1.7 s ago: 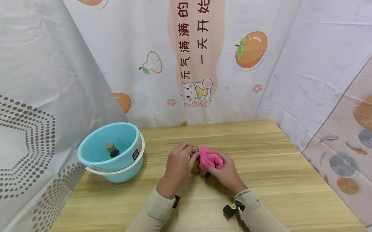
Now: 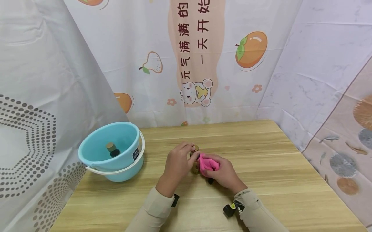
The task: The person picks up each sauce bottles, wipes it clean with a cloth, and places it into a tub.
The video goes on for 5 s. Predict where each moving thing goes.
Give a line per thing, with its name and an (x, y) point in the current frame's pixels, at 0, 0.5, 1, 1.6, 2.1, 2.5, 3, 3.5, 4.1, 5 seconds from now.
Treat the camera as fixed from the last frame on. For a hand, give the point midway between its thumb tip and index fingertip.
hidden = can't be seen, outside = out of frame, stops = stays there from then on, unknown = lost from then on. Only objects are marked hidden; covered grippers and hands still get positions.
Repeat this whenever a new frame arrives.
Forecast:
pink cloth: (208, 164) (208, 164) (208, 162) (209, 155) (207, 155) (207, 161) (207, 163) (207, 163) (208, 158) (207, 157)
right hand: (202, 166) (202, 166) (202, 162) (206, 155) (203, 157) (202, 161) (202, 164) (203, 163) (204, 159) (203, 157)

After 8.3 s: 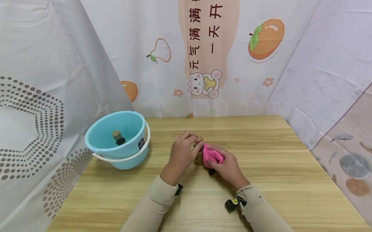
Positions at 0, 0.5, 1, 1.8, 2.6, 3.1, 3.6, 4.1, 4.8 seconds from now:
pink cloth: (212, 156) (212, 156) (212, 155) (213, 151) (212, 157) (214, 151) (214, 148) (213, 151) (212, 157)
right hand: (207, 156) (207, 157) (208, 155) (209, 151) (208, 156) (209, 151) (211, 149) (208, 152) (207, 157)

